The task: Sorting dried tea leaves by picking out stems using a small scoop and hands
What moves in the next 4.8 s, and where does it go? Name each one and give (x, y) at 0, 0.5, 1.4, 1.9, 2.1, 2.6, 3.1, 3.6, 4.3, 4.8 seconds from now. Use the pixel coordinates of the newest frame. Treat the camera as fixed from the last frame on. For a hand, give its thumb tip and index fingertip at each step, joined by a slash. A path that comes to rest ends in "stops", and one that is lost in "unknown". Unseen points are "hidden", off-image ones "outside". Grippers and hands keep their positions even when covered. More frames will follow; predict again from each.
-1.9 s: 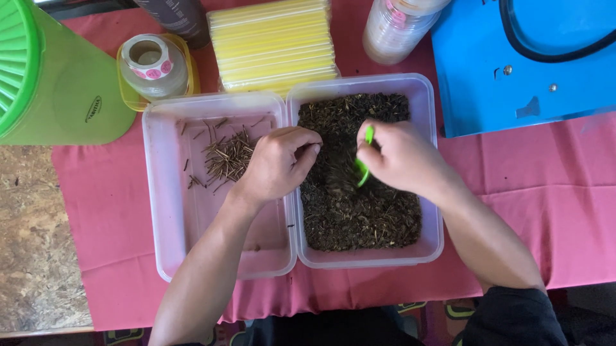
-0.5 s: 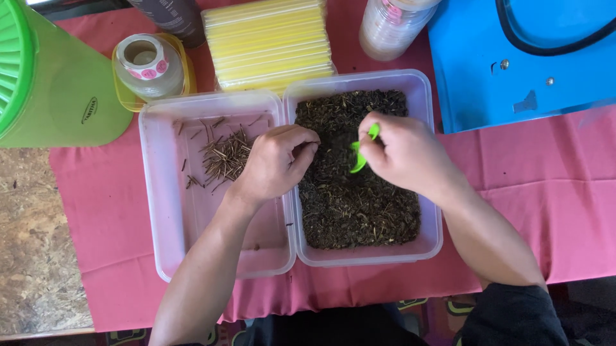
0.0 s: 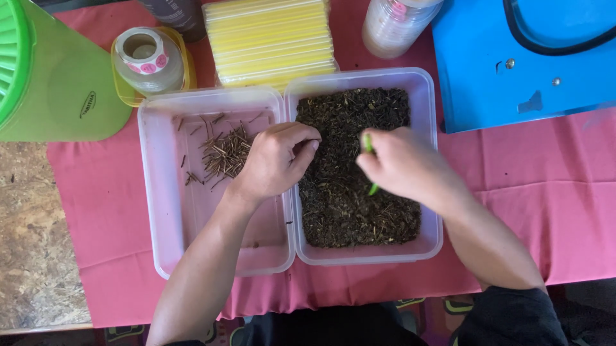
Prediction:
small green plastic scoop: (371, 165) (374, 133) (342, 166) (346, 161) (341, 162) (333, 166) (336, 165) (366, 146) (374, 148) (352, 164)
right hand: (366, 155)/(368, 165) (387, 122)/(377, 127) (348, 158)/(344, 168) (352, 150)/(346, 160) (350, 156)/(343, 163) (340, 170)/(332, 171) (345, 162)/(339, 167) (377, 137)/(368, 146) (386, 135)/(386, 148) (359, 154)/(373, 174)

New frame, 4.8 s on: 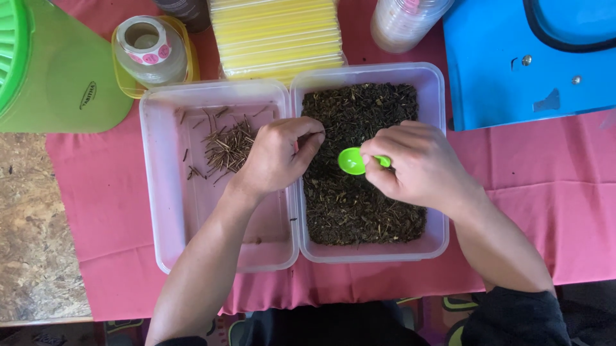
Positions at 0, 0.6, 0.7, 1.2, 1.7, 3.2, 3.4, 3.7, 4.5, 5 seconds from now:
small green plastic scoop: (360, 161) (347, 162) (349, 157) (365, 135) (367, 132) (389, 138) (388, 143) (388, 143) (384, 129) (405, 131)
short brown tea stem: hidden (330, 174) (330, 172) (337, 147) (338, 145) hidden hidden hidden hidden hidden
left hand: (320, 134)/(326, 134) (319, 134)/(325, 134) (318, 133)/(324, 133) (324, 140)/(325, 139) (339, 151)/(337, 141) (274, 143)/(269, 156) (244, 145)/(244, 146) (270, 134)/(275, 122) (326, 139)/(328, 140) (330, 145)/(329, 148)
right hand: (368, 150)/(382, 171) (353, 146)/(359, 163) (357, 139)/(356, 155) (378, 119)/(372, 124) (381, 115)/(376, 122) (410, 124)/(393, 128) (401, 133)/(390, 137) (403, 143)/(394, 123) (395, 124)/(384, 124) (420, 120)/(422, 133)

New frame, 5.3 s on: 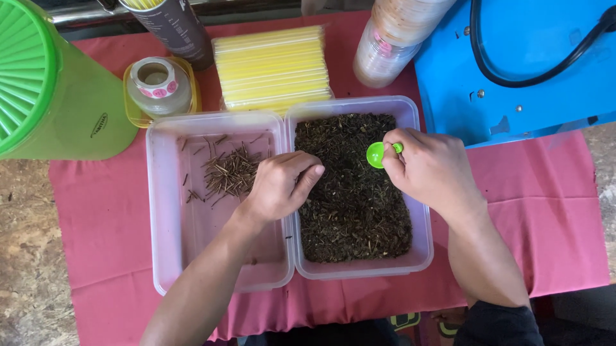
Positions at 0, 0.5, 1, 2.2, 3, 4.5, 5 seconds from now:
small green plastic scoop: (382, 153) (371, 155) (367, 152) (377, 155) (368, 162) (357, 158) (357, 160)
right hand: (394, 143)/(395, 154) (383, 138)/(385, 153) (379, 133)/(370, 141) (387, 148)/(393, 162) (378, 148)/(388, 166) (364, 143)/(361, 151) (364, 145)/(361, 153)

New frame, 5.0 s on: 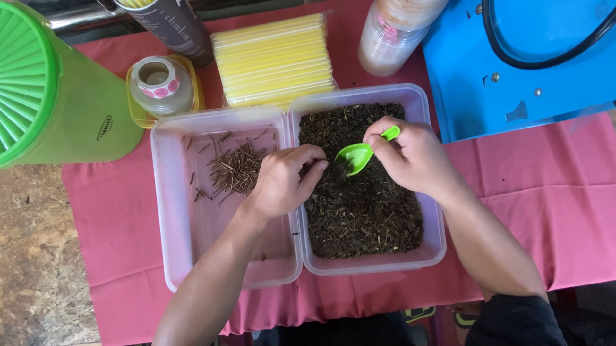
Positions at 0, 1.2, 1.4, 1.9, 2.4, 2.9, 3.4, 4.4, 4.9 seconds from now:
small green plastic scoop: (363, 154) (360, 159) (370, 153) (367, 145) (373, 145) (361, 151) (366, 153) (355, 159) (353, 163)
short brown tea stem: hidden hidden hidden hidden hidden hidden (345, 168) (336, 169) (332, 170)
left hand: (323, 161)/(324, 159) (320, 161)/(321, 160) (319, 161)/(321, 160) (319, 160)/(321, 158) (314, 154)/(318, 152) (319, 153)/(323, 152) (321, 156)/(325, 153) (331, 170)/(321, 172) (327, 169)/(323, 168)
right hand: (370, 137)/(368, 146) (367, 141)/(372, 159) (378, 135)/(384, 150) (379, 130)/(375, 140) (383, 138)/(383, 153) (366, 151)/(372, 162) (376, 140)/(371, 150) (369, 145)/(357, 150) (366, 149)/(353, 152)

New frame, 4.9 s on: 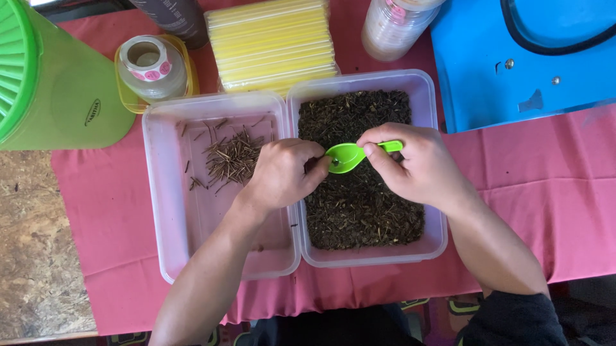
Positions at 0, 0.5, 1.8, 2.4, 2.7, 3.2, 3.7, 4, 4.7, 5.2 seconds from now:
small green plastic scoop: (355, 155) (361, 145) (358, 141) (371, 128) (361, 109) (377, 128) (368, 125) (362, 122) (378, 151) (373, 148)
left hand: (328, 160)/(323, 159) (324, 153)/(322, 155) (255, 154)/(251, 154) (287, 148)/(289, 144) (328, 153)/(329, 155) (319, 142)/(320, 151) (315, 139)/(318, 148) stops
right hand: (369, 140)/(355, 143) (376, 133)/(368, 136) (375, 128)/(365, 132) (381, 119)/(376, 121) (375, 117)/(363, 108) (390, 128)/(374, 125) (374, 127)/(365, 124) (370, 129)/(357, 126) (389, 145)/(373, 151) (383, 149)/(367, 151)

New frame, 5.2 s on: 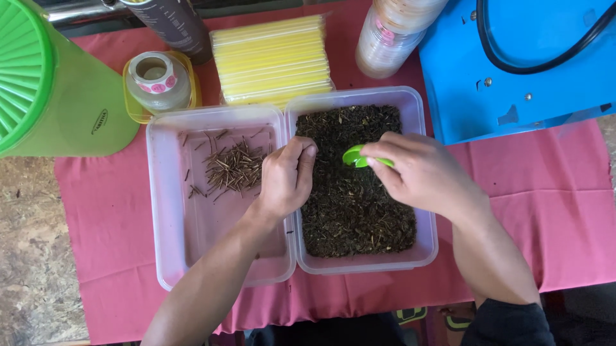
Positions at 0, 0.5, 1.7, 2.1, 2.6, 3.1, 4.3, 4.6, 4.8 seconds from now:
small green plastic scoop: (364, 157) (370, 144) (358, 148) (362, 147) (381, 136) (377, 146) (373, 142) (383, 146) (381, 153)
thin pale tea stem: hidden hidden (335, 163) (329, 155) (327, 152) (325, 154) hidden hidden hidden
left hand: (308, 148)/(314, 153) (313, 149)/(317, 154) (329, 159)/(323, 160) (324, 155)/(322, 156) (317, 155)/(317, 156) (315, 153)/(315, 164) stops
right hand: (373, 158)/(359, 160) (377, 137)/(369, 139) (372, 137)/(362, 140) (375, 135)/(363, 137) (392, 130)/(386, 132) (378, 142)/(374, 157) (379, 139)/(378, 149) (392, 135)/(397, 154) (391, 136)/(399, 159)

